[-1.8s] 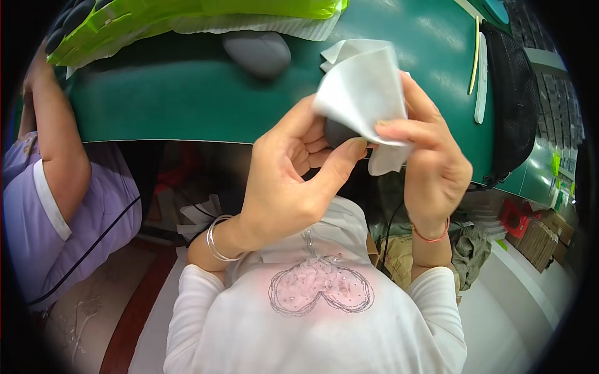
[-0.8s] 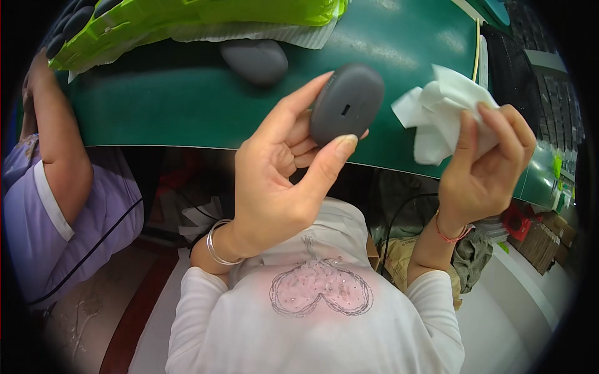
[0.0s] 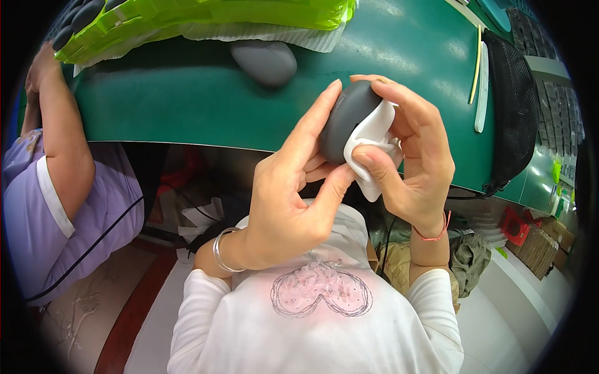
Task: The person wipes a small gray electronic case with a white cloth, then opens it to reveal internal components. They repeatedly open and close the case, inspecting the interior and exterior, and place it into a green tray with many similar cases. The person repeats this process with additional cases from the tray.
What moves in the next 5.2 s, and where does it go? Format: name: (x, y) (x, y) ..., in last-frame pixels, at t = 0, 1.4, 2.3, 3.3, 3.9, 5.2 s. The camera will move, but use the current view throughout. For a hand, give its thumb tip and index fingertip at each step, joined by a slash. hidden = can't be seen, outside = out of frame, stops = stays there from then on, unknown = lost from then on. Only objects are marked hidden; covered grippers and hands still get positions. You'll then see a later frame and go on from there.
white cloth: (373, 142) (401, 141) (452, 74) stops
gray earbud case: (353, 122) (383, 122) (365, 144) outside stops
gray earbud case body with lid and battery: hidden hidden outside outside outside (426, 104)
gray case bottom shell: hidden hidden outside outside outside (377, 75)
left hand: (351, 165)/(332, 87) (385, 164)/(373, 82) (350, 177)/(346, 115) outside outside (380, 138)/(380, 85)
right hand: (353, 152)/(374, 87) (407, 115)/(408, 84) (364, 176)/(381, 109) (368, 102)/(360, 60) (374, 66)/(365, 46) (388, 174)/(424, 78)

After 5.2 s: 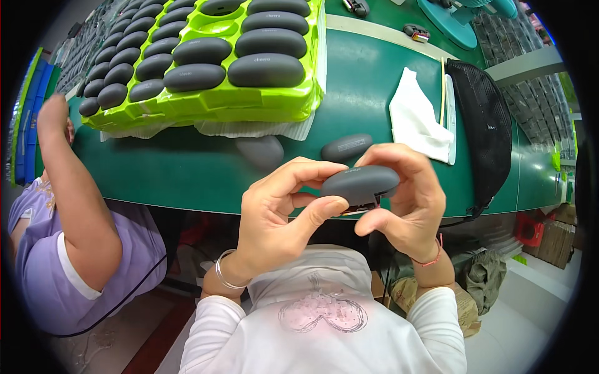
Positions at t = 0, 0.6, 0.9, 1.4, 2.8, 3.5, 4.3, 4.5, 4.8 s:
gray earbud case body with lid and battery: (360, 187) (329, 193) (348, 217) (336, 223) (324, 235) (319, 246) (318, 250) stops
left hand: (343, 207)/(340, 166) (330, 218)/(321, 170) (358, 245)/(344, 193) (322, 226)/(322, 193) (324, 246)/(318, 219) (311, 255)/(310, 215) (308, 241)/(321, 219) (307, 240)/(322, 214) (308, 238)/(328, 217)
right hand: (352, 231)/(370, 155) (345, 227)/(364, 183) (376, 200)/(334, 189) (347, 238)/(357, 182) (330, 257)/(336, 204) (346, 250)/(343, 219) (329, 282)/(336, 231) (327, 286)/(337, 237) (321, 288)/(331, 248)

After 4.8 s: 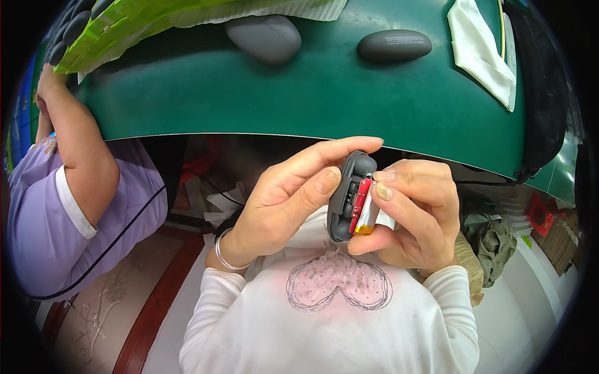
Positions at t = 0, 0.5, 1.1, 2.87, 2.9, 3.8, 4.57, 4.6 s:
gray earbud case body with lid and battery: (354, 197) (354, 199) (361, 195) (349, 185) (349, 184) (350, 191) (316, 163) (317, 165)
left hand: (335, 172)/(363, 143) (330, 183)/(353, 141) (354, 232)/(357, 156) (343, 209)/(341, 140) (343, 209)/(341, 141) (340, 200)/(338, 168) (319, 189)/(301, 134) (321, 190)/(303, 136)
right hand: (345, 245)/(370, 191) (359, 247)/(378, 177) (360, 216)/(379, 206) (357, 232)/(368, 173) (357, 232)/(368, 173) (362, 190)/(366, 165) (414, 65)/(409, 28) (411, 60)/(404, 23)

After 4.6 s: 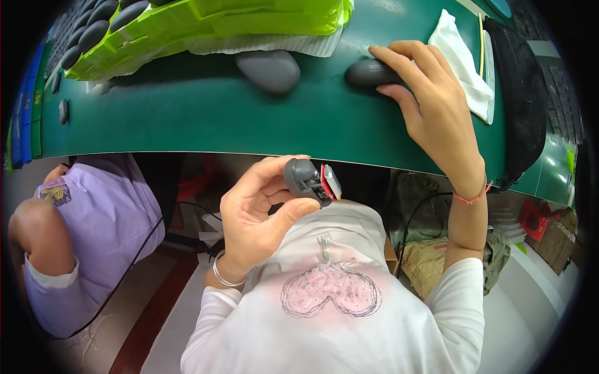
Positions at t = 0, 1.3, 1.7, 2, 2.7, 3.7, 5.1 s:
gray earbud case body with lid and battery: (312, 182) (328, 183) (328, 183) (326, 183) (331, 179) (350, 168) (322, 226)
gray case bottom shell: (374, 74) (366, 177) (356, 181) (350, 183) (350, 179) (367, 173) (323, 239)
left hand: (315, 204)/(299, 157) (330, 208)/(319, 158) (334, 210)/(322, 160) (332, 209)/(321, 160) (337, 205)/(326, 162) (341, 199)/(318, 131) (320, 247)/(309, 207)
right hand: (394, 87)/(386, 54) (360, 208)/(366, 140) (352, 214)/(354, 148) (350, 212)/(346, 149) (349, 207)/(347, 151) (361, 186)/(370, 117) (327, 261)/(322, 201)

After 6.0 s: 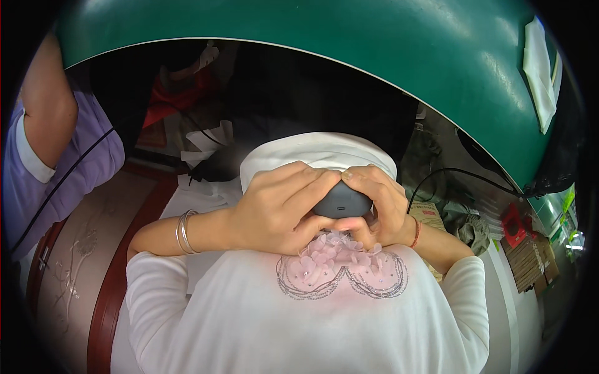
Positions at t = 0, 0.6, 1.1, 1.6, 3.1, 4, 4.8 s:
gray earbud case body with lid and battery: (341, 199) (346, 175) (351, 162) (359, 173) (354, 182) (355, 156) (355, 150)
gray case bottom shell: (342, 208) (349, 188) (353, 173) (374, 164) (359, 180) (358, 165) (358, 173)
left hand: (336, 221)/(337, 178) (335, 192)/(337, 149) (343, 181)/(343, 138) (315, 179)/(322, 174) (326, 174)/(341, 154) (342, 185)/(341, 134) (318, 150)/(324, 118)
right hand: (333, 225)/(349, 175) (336, 204)/(350, 132) (369, 177)/(350, 133) (358, 175)/(362, 134) (340, 217)/(355, 150) (348, 181)/(364, 127) (362, 182)/(375, 136)

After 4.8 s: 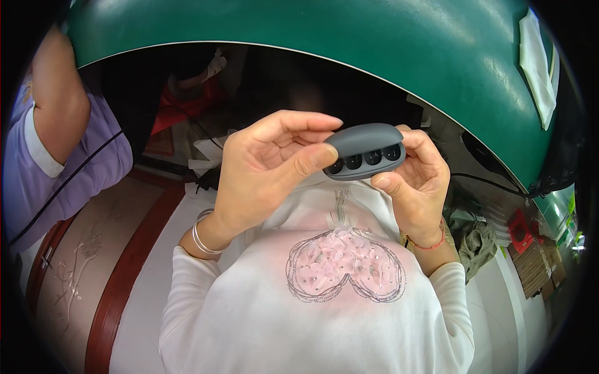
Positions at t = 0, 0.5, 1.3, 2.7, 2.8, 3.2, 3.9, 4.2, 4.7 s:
gray earbud case body with lid and battery: (363, 151) (353, 150) (340, 155) (344, 152) (347, 156) (373, 153) (366, 162) (361, 168) (358, 167)
gray case bottom shell: (367, 173) (359, 175) (344, 169) (347, 166) (353, 177) (377, 183) (363, 181) (360, 187) (363, 187)
left hand: (328, 150)/(333, 120) (327, 159)/(340, 144) (335, 160)/(334, 154) (338, 170)/(344, 166) (345, 166)/(349, 174) (320, 132)/(344, 167) (308, 147)/(331, 124) (317, 141)/(338, 130) (331, 180)/(339, 136)
right hand: (371, 183)/(382, 137) (356, 179)/(367, 132) (356, 158)/(344, 144) (349, 160)/(346, 155) (357, 174)/(346, 157) (379, 189)/(360, 151) (362, 184)/(356, 155) (360, 192)/(351, 165) (349, 198)/(352, 162)

